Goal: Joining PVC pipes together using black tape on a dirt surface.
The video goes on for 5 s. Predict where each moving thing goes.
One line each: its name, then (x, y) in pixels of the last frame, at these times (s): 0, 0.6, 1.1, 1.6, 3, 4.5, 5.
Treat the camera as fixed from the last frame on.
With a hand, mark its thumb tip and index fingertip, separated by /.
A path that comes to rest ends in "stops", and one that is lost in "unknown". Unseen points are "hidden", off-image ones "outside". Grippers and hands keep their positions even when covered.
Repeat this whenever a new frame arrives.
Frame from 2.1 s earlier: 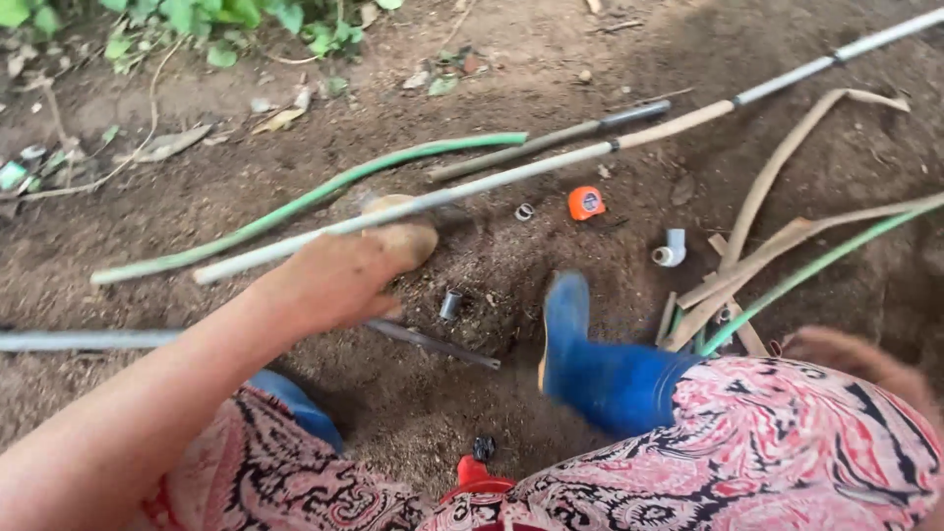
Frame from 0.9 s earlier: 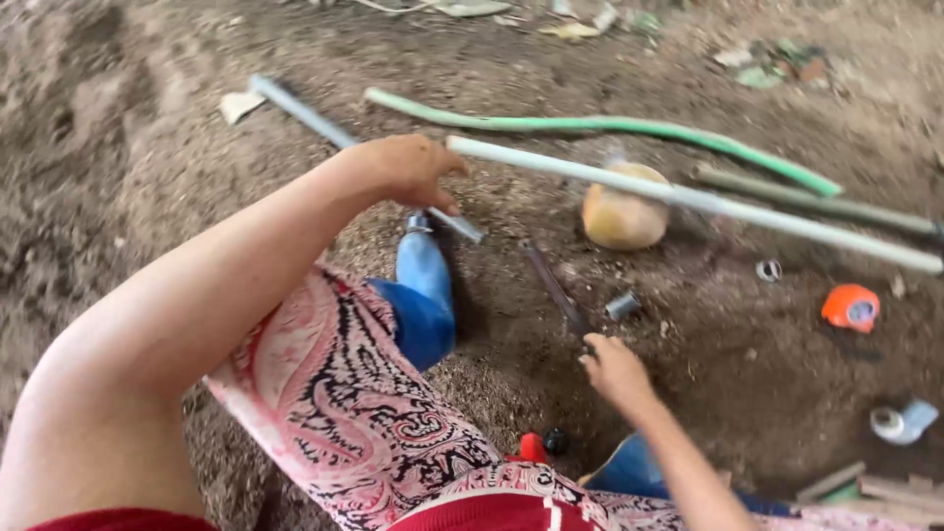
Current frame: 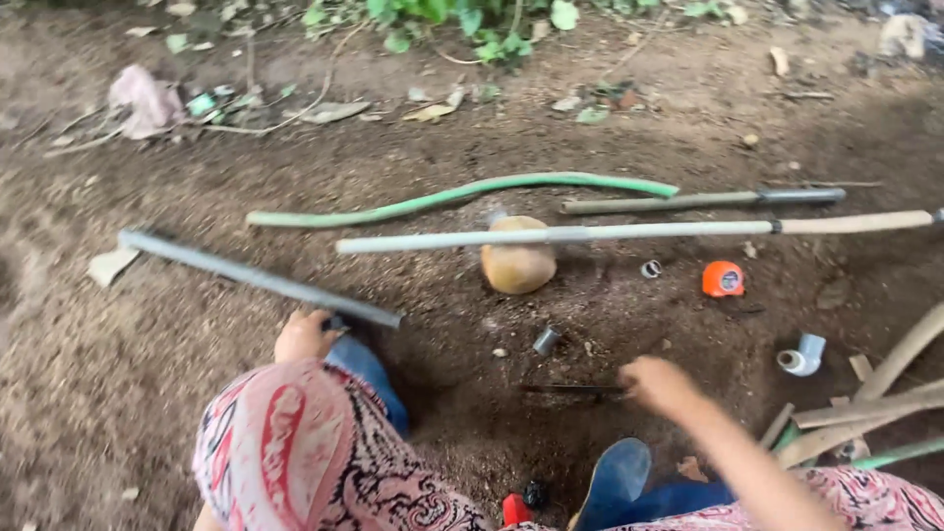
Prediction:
black tape roll: (333, 322) (400, 196) (609, 191) (617, 228) (615, 250) (605, 312) (603, 297)
long narrow metal blade: (575, 389) (694, 383) stops
left hand: (339, 338)/(329, 318) (405, 228)/(396, 207) (611, 212)/(612, 180) (610, 233)/(623, 214) (610, 250)/(636, 238) (634, 301)/(622, 294) (625, 281)/(622, 283)
right hand: (628, 394)/(629, 388) (654, 269)/(646, 237) (662, 255)/(649, 249) (650, 249)/(631, 251) (646, 268)/(646, 255) (648, 271)/(639, 271) (677, 250)/(658, 250)

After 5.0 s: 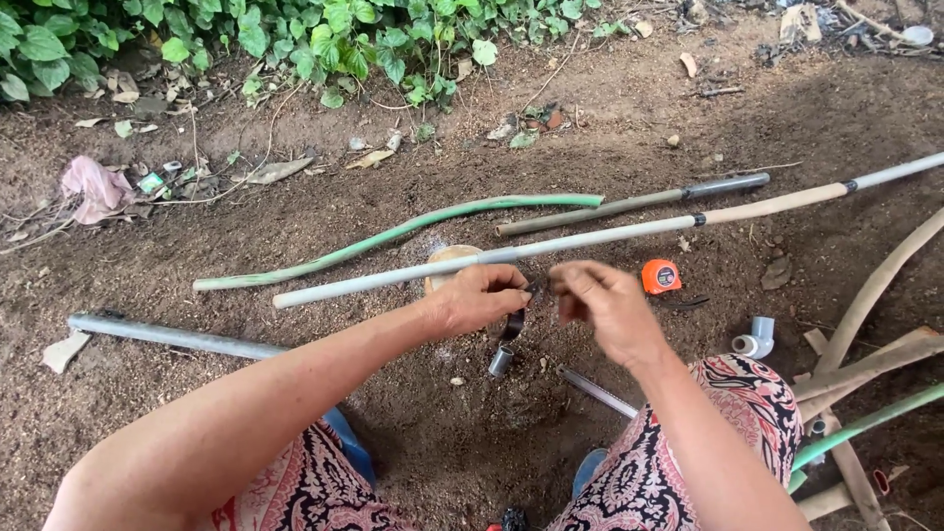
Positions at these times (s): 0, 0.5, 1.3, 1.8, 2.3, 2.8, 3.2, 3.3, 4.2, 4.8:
black tape roll: (512, 322) (503, 328) (508, 308) (515, 308) (517, 302) (512, 296) (507, 291) (507, 301) stops
left hand: (525, 304)/(527, 306) (522, 310)/(520, 314) (502, 319)/(498, 322) (511, 305)/(512, 306) (507, 308)/(508, 310) (520, 284)/(523, 282) (520, 305)/(518, 298) (520, 315)/(518, 308) (514, 319)/(508, 313) (512, 322)/(508, 318)
right hand: (568, 268)/(555, 269) (534, 290)/(531, 289) (524, 317)/(510, 303) (530, 306)/(516, 297) (526, 299)/(514, 294) (600, 257)/(594, 246) (556, 282)/(555, 271) (558, 285)/(555, 272) (556, 282)/(553, 276) (564, 289)/(556, 275)

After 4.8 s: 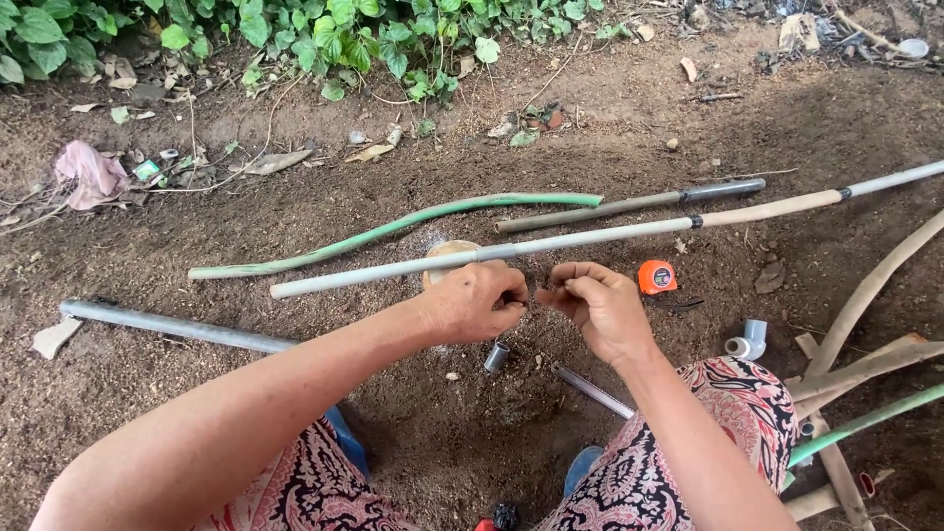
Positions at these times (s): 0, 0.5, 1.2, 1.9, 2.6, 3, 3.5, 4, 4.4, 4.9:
black tape roll: (507, 299) (509, 296) (506, 298) (506, 296) (505, 285) (508, 289) (523, 295) (537, 344) (514, 345) (532, 385)
left hand: (514, 314)/(510, 309) (514, 311)/(512, 307) (513, 313)/(509, 307) (510, 312)/(506, 308) (512, 298)/(511, 286) (517, 308)/(515, 295) (528, 319)/(534, 283) (538, 368)/(566, 300) (540, 320)/(548, 286) (549, 321)/(551, 328)
right hand: (566, 282)/(558, 269) (560, 266)/(545, 269) (555, 286)/(545, 273) (552, 294)/(541, 277) (537, 289)/(528, 285) (535, 297)/(529, 295) (540, 290)/(535, 292) (572, 275)/(567, 276) (562, 282)/(558, 285) (560, 277)/(557, 277)

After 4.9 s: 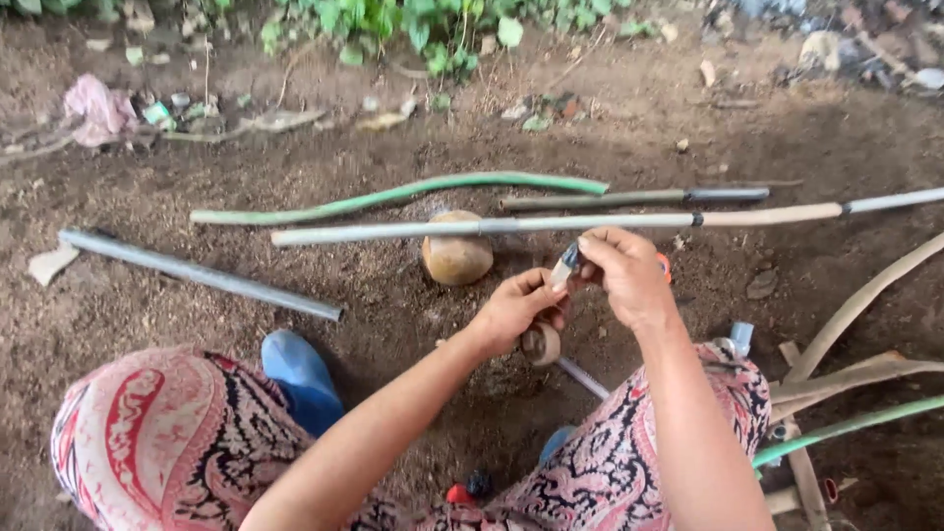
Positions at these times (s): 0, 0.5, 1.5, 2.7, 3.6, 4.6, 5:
black tape roll: (540, 344) (524, 313) (532, 286) (563, 289) (551, 266) (505, 259) (515, 267)
curled cardboard strip from tape core: hidden (526, 230) (495, 253) (500, 327) (568, 320) hidden hidden
left hand: (563, 284)/(563, 293) (524, 241)/(540, 247) (481, 217)/(496, 219) (538, 278)/(532, 273) (544, 286)/(538, 263) (516, 258)/(506, 255) (528, 269)/(517, 266)
right hand: (578, 243)/(575, 244) (584, 249)/(570, 248) (539, 300)/(540, 279) (552, 280)/(549, 251) (559, 273)/(559, 255) (526, 300)/(531, 264) (543, 275)/(548, 263)

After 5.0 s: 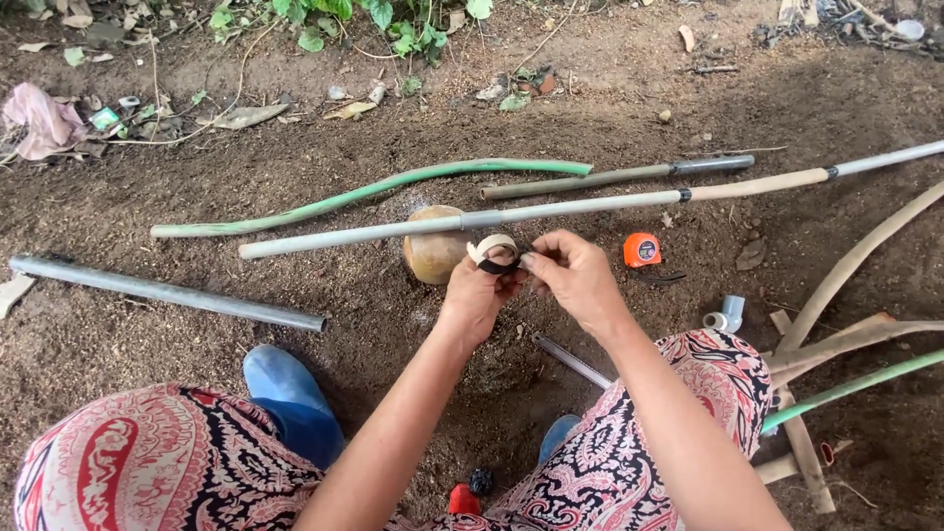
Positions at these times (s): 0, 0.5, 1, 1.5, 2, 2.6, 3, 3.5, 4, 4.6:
black tape roll: (496, 254) (466, 269) (484, 327) (505, 477) stops
short gray PVC coupling: (476, 326) (476, 326) (476, 326) (476, 326) (476, 326) (476, 326) (474, 320) (461, 466) stops
curled cardboard strip from tape core: hidden hidden hidden (528, 349) (528, 349) (534, 350) (446, 411) stops
left hand: (510, 254)/(499, 251) (497, 278)/(501, 266) (502, 350)/(498, 331) (470, 243)/(460, 262) (432, 211)/(433, 181) (472, 235)/(468, 211) (475, 240)/(474, 216) (476, 244)/(473, 226) (481, 249)/(474, 232) (477, 253)/(475, 234)
right hand: (525, 260)/(529, 248) (521, 279)/(513, 263) (508, 313)/(493, 307) (539, 282)/(532, 275) (544, 290)/(544, 292) (502, 383)/(506, 376) (481, 333)/(468, 307) (463, 466)/(466, 469) (482, 476)/(485, 484) (491, 480)/(489, 479)

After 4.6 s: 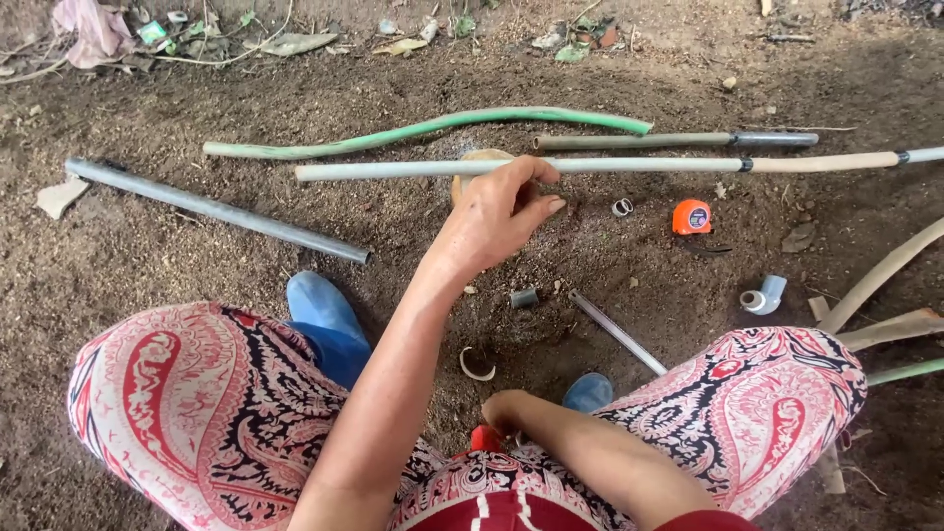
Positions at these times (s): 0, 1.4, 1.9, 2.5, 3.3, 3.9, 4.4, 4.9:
gray PVC elbow fitting: (764, 296) (764, 296) (764, 296) (764, 296) (764, 296) (786, 290) (817, 250) (534, 50)
left hand: (553, 203)/(553, 183) (573, 201)/(573, 183) (589, 208)/(584, 188) (573, 211)/(571, 189) (532, 211)/(523, 194) (538, 241)/(528, 229) (576, 238)/(570, 223) (566, 74)/(560, 105)
right hand: (507, 436)/(504, 435) (588, 230)/(589, 222) (464, 398)/(469, 402) (489, 404)/(496, 409) (764, 311)/(770, 304) (730, 296)/(736, 292) (781, 264)/(782, 260) (557, 150)/(553, 119)

